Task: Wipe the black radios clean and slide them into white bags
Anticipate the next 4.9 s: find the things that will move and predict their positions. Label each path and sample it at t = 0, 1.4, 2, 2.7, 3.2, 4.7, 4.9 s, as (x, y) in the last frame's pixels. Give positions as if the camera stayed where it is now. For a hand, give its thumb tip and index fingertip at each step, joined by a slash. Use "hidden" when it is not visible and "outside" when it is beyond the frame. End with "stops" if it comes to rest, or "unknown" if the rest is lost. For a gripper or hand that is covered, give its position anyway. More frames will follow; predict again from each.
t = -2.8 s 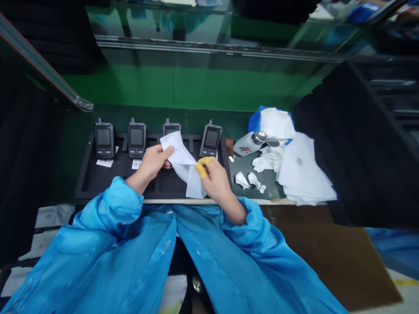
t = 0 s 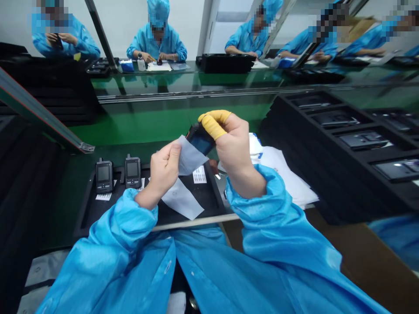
black radio: (198, 142) (194, 150) hidden hidden hidden hidden hidden
black radio: (162, 162) (162, 162) (162, 162) (162, 162) (165, 171) (164, 158) (168, 156)
white bag: (188, 157) (186, 155) (201, 174) (196, 178) stops
white bag: (183, 200) (183, 200) (176, 191) (161, 187) (153, 192) (161, 182) (163, 176)
left hand: (183, 142)/(186, 150) (190, 107)/(195, 118) (171, 188)/(162, 179) (156, 176)/(144, 166) (152, 172)/(149, 175) (153, 159)/(160, 156) (157, 154)/(161, 154)
right hand: (201, 117)/(200, 122) (198, 138)/(200, 135) (197, 157)/(198, 158) (166, 152)/(166, 146) (159, 155)/(161, 157) (161, 129)/(163, 137) (164, 130)/(166, 137)

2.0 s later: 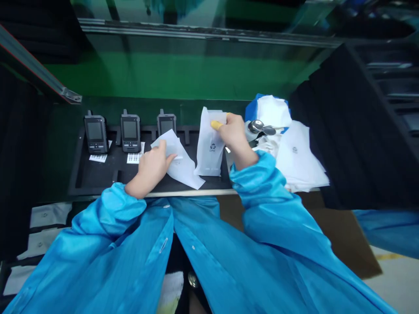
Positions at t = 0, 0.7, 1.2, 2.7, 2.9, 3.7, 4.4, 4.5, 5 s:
black radio: (167, 126) (167, 126) (162, 134) hidden hidden hidden hidden hidden hidden
white bag: (211, 142) (205, 147) stops
white bag: (179, 160) (164, 154) (154, 158) (165, 147) (169, 139) (174, 122) (169, 160) stops
white bag: hidden hidden hidden hidden hidden hidden (305, 145) (305, 145) (235, 113)
left hand: (174, 155)/(165, 145) (159, 139)/(144, 125) (153, 134)/(149, 138) (157, 113)/(165, 111) (162, 105)/(167, 108) (165, 80)/(158, 73) (175, 139)/(168, 132) (175, 136)/(169, 128) (204, 122)/(196, 121)
right hand: (209, 122)/(210, 122) (172, 110)/(171, 103) (163, 114)/(165, 117) (171, 57)/(173, 78) (176, 60)/(177, 79) (170, 129)/(173, 113) unknown

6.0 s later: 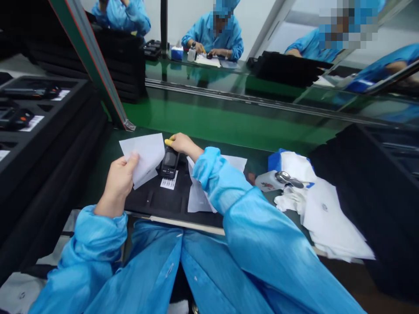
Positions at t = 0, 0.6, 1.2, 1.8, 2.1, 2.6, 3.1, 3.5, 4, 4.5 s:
black radio: (170, 161) (196, 99) (189, 126) (188, 129) (198, 115) (205, 135) (203, 145) hidden hidden hidden
white bag: (144, 157) (160, 159) (164, 166) (167, 173) (165, 169) (169, 178) (188, 173) (199, 159) (167, 179) (164, 183)
white bag: (195, 171) (195, 171) (195, 171) (195, 171) (195, 171) (195, 171) (195, 171) (195, 171) (217, 185) (204, 175)
left hand: (142, 152)/(141, 155) (166, 157)/(159, 154) (167, 159)/(163, 164) (175, 163)/(169, 168) (172, 157)/(165, 160) (185, 166)/(174, 173) (189, 160)/(192, 159) (198, 142)/(198, 145) (171, 140)/(174, 151) (201, 152)/(196, 162)
right hand: (167, 142)/(168, 144) (236, 51)/(223, 55) (205, 85)/(202, 89) (195, 83)/(196, 90) (228, 60)/(221, 69) (206, 88)/(200, 99) (196, 113)/(194, 117) (203, 138)/(202, 121) (212, 172)/(209, 174) (204, 166)/(204, 169)

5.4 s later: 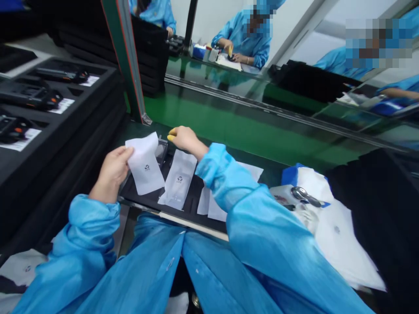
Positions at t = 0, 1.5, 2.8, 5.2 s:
black radio: (160, 151) (203, 86) (209, 73) hidden
white bag: (145, 163) (159, 166) (156, 157) (165, 162)
left hand: (139, 144)/(135, 147) (163, 144)/(158, 142) (170, 137)/(159, 123) (165, 164)/(165, 152)
right hand: (170, 137)/(169, 137) (229, 41)/(216, 59) (247, 30)/(226, 43) (175, 149)/(176, 138)

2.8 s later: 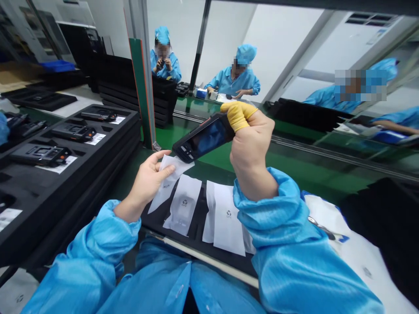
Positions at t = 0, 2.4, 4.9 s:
white bag: (247, 237) (247, 237) (254, 209)
white bag: (209, 214) (209, 214) (216, 207)
white bag: (183, 204) (183, 204) (185, 196)
white bag: (168, 181) (171, 185) (158, 187)
black foam tray: (198, 220) (198, 220) (204, 207)
left hand: (179, 165)/(170, 153) (172, 186)/(172, 175) (143, 197)/(138, 193)
right hand: (230, 104)/(219, 105) (181, 173)/(183, 164) unknown

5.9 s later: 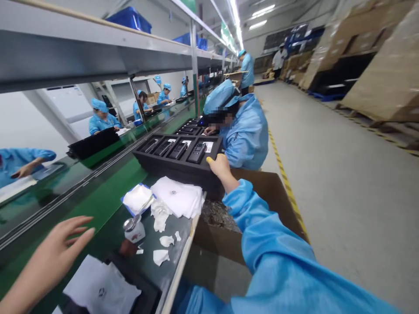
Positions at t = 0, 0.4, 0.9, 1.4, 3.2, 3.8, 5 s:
black foam tray: (178, 150) (177, 158) (181, 168) outside outside stops
black radio: (198, 152) (192, 163) (186, 181) (94, 298) outside outside outside
black radio: (179, 150) (175, 156) (159, 169) outside outside outside outside
black radio: (163, 147) (164, 151) (143, 163) outside outside stops
black radio: (149, 146) (154, 146) (129, 158) hidden hidden hidden hidden
right hand: (206, 158)/(211, 156) (200, 176)/(216, 161) (206, 199)/(222, 179) (144, 270)/(140, 233) unknown

